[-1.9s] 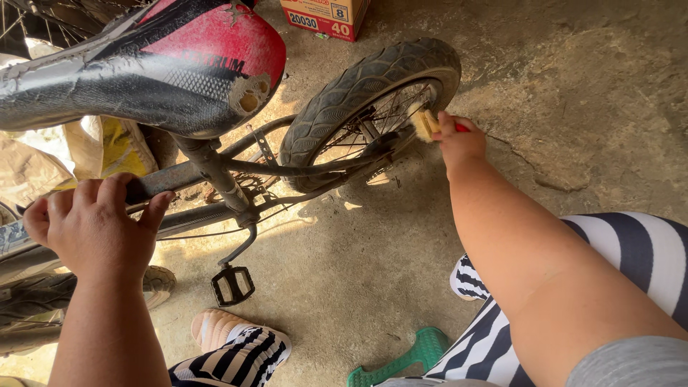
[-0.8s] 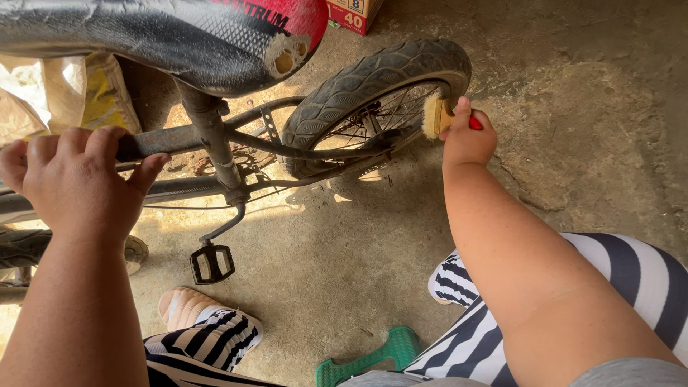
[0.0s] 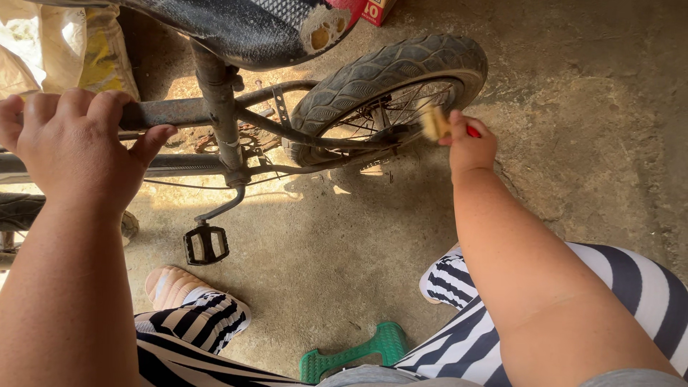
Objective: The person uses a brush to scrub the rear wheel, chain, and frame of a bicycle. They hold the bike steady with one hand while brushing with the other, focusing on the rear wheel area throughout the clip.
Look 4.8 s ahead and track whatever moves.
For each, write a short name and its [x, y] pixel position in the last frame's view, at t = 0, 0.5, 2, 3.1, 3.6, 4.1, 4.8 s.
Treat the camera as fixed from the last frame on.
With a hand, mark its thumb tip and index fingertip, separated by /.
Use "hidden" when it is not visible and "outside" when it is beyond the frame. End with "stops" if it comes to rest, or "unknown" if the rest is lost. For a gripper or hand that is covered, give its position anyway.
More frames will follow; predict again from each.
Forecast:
wooden paintbrush with red-tipped handle: [445, 126] [449, 133] [449, 134] [436, 132] [434, 133] [445, 143] [432, 137]
left hand: [152, 144]/[115, 126] [151, 145]/[114, 135] [143, 143]/[105, 127] [144, 147]/[106, 136] [141, 144]/[98, 131] stops
right hand: [458, 110]/[451, 122] [467, 116]/[458, 130] [455, 117]/[446, 131] [439, 116]/[443, 126] [444, 119]/[441, 126] [458, 120]/[460, 129] [443, 121]/[443, 132]

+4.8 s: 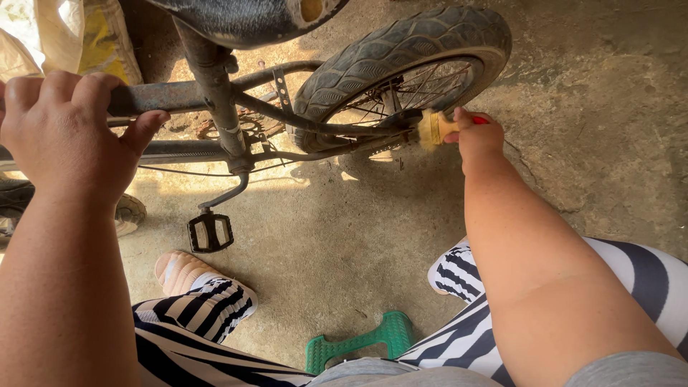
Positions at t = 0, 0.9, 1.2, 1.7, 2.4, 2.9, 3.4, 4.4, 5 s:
wooden paintbrush with red-tipped handle: [447, 127] [451, 125] [445, 146] [452, 122] [470, 131] [545, 57] [475, 77] [501, 42] [432, 69]
left hand: [148, 130]/[103, 113] [145, 131]/[103, 107] [145, 130]/[103, 106] [145, 132]/[106, 110] [146, 130]/[103, 109] [166, 121]/[117, 96] [186, 117]/[138, 97] [183, 119]/[137, 98] [183, 120]/[135, 88]
right hand: [459, 110]/[458, 121] [467, 113]/[462, 119] [464, 115]/[461, 126] [458, 110]/[455, 119] [496, 114]/[481, 125] [608, 44]/[588, 47] [473, 80]/[475, 77] [485, 64]/[488, 60] [455, 85]/[447, 71]

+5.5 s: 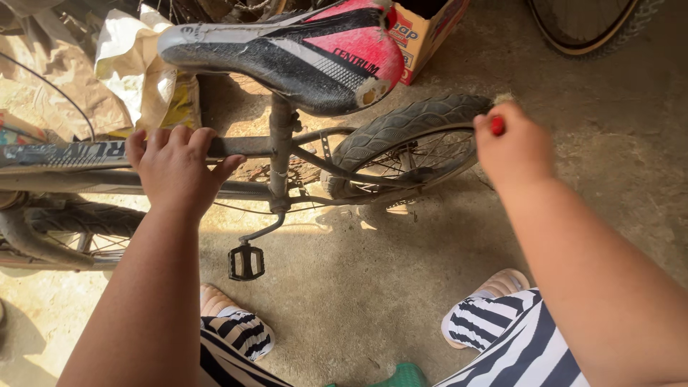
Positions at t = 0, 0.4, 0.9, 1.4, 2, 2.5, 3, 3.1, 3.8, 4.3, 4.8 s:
wooden paintbrush with red-tipped handle: [500, 113] [367, 169] [471, 97] [357, 152] [373, 120] [378, 140] [412, 128] [386, 141] [524, 70] [468, 93] [424, 110]
small dark bicycle with red and black saddle: [281, 147] [276, 147] [274, 149] [271, 152] [273, 152] [274, 151] [271, 153] [272, 150] [274, 145] [277, 153] [235, 167]
left hand: [242, 161]/[210, 140] [238, 159]/[203, 140] [236, 166]/[202, 150] [238, 163]/[201, 148] [240, 163]/[205, 145] [241, 162]/[205, 144] [238, 166]/[204, 150] [236, 163]/[203, 147] [233, 159]/[201, 138] [238, 173]/[203, 149] [189, 185]/[159, 161]
right hand: [476, 119]/[488, 122] [349, 207]/[354, 196] [484, 88]/[484, 87] [373, 148]/[373, 144] [382, 117]/[382, 111] [393, 128]/[393, 124] [432, 127]/[431, 121] [413, 143]/[412, 137] [527, 80]/[532, 77] [413, 133]/[414, 122] [420, 153]/[423, 133]

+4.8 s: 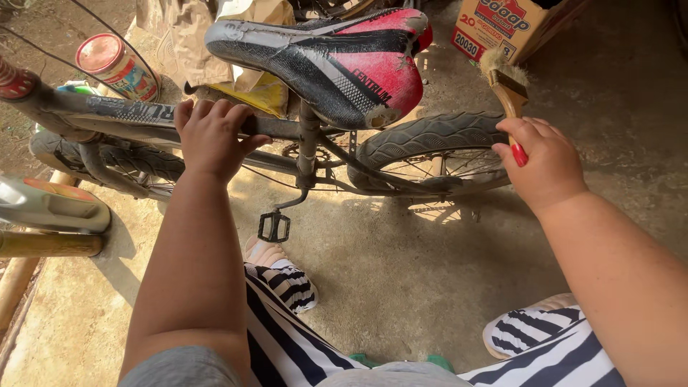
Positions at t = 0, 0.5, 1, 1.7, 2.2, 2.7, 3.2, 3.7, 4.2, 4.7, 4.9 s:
wooden paintbrush with red-tipped handle: [511, 102] [507, 105] [628, 145] [579, 122] [483, 128] [574, 138] [576, 114] [589, 156] [562, 153] [577, 199] [545, 175]
small dark bicycle with red and black saddle: [308, 131] [307, 137] [314, 141] [316, 141] [318, 140] [315, 144] stops
left hand: [268, 141]/[248, 115] [317, 156]/[297, 108] [330, 140]/[307, 122] [329, 137]/[307, 121] [328, 137]/[306, 130] [329, 137]/[300, 127] [327, 135]/[304, 126] [325, 136]/[303, 122] stops
right hand: [495, 149]/[503, 128] [494, 147]/[498, 131] [634, 123]/[635, 132] [607, 126]/[597, 122] [478, 173]/[473, 165] [553, 147]/[563, 149] [604, 109]/[590, 113] [570, 146]/[572, 155] [579, 169]/[573, 170] [584, 185]/[585, 192] [567, 175]/[567, 176]

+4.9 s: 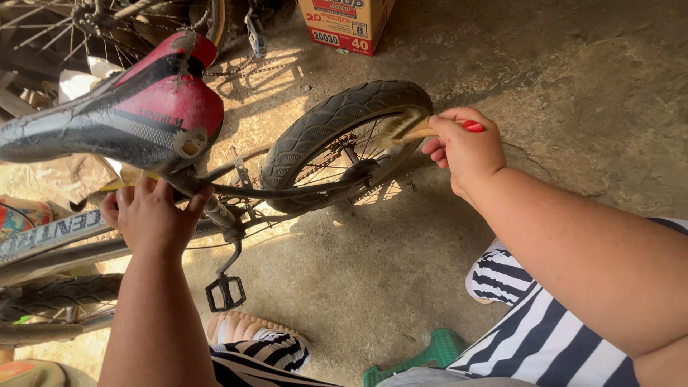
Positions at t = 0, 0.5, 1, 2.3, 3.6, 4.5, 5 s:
wooden paintbrush with red-tipped handle: [421, 130] [453, 125] [441, 139] [377, 103] [477, 79] [399, 126] [374, 137]
small dark bicycle with red and black saddle: [208, 202] [204, 204] [205, 199] [201, 191] [208, 186] [198, 187] [207, 189]
right hand: [437, 122]/[439, 122] [470, 115]/[469, 115] [457, 124]/[454, 132] [401, 91]/[395, 92] [472, 100]/[472, 89] [407, 148]/[393, 141] [399, 163]/[386, 154]

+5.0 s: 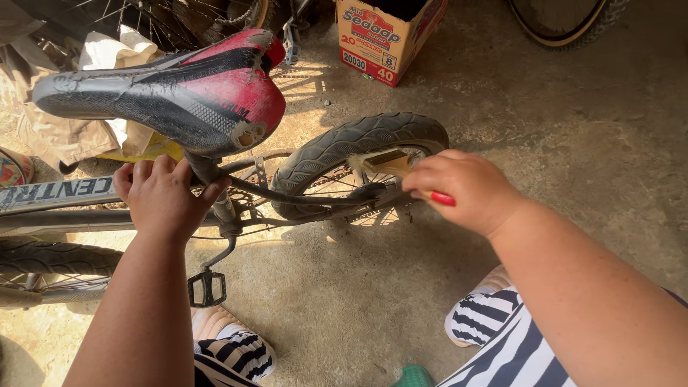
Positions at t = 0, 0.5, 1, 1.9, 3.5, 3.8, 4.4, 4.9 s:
wooden paintbrush with red-tipped handle: [398, 168] [494, 123] [404, 124] [422, 121] [449, 131] [425, 147] [387, 171] [347, 197]
small dark bicycle with red and black saddle: [215, 187] [214, 190] [208, 192] [206, 187] [190, 191] [195, 180] [203, 182] [196, 203]
left hand: [225, 186]/[198, 168] [223, 185]/[196, 175] [213, 187]/[186, 175] [215, 188]/[182, 174] [213, 201]/[185, 179] [218, 191]/[187, 173] [224, 199]/[197, 176] [209, 202]/[179, 185]
right hand: [419, 197]/[407, 186] [492, 131]/[500, 124] [389, 156]/[396, 146] [411, 145]/[419, 138] [451, 148]/[457, 142] unknown

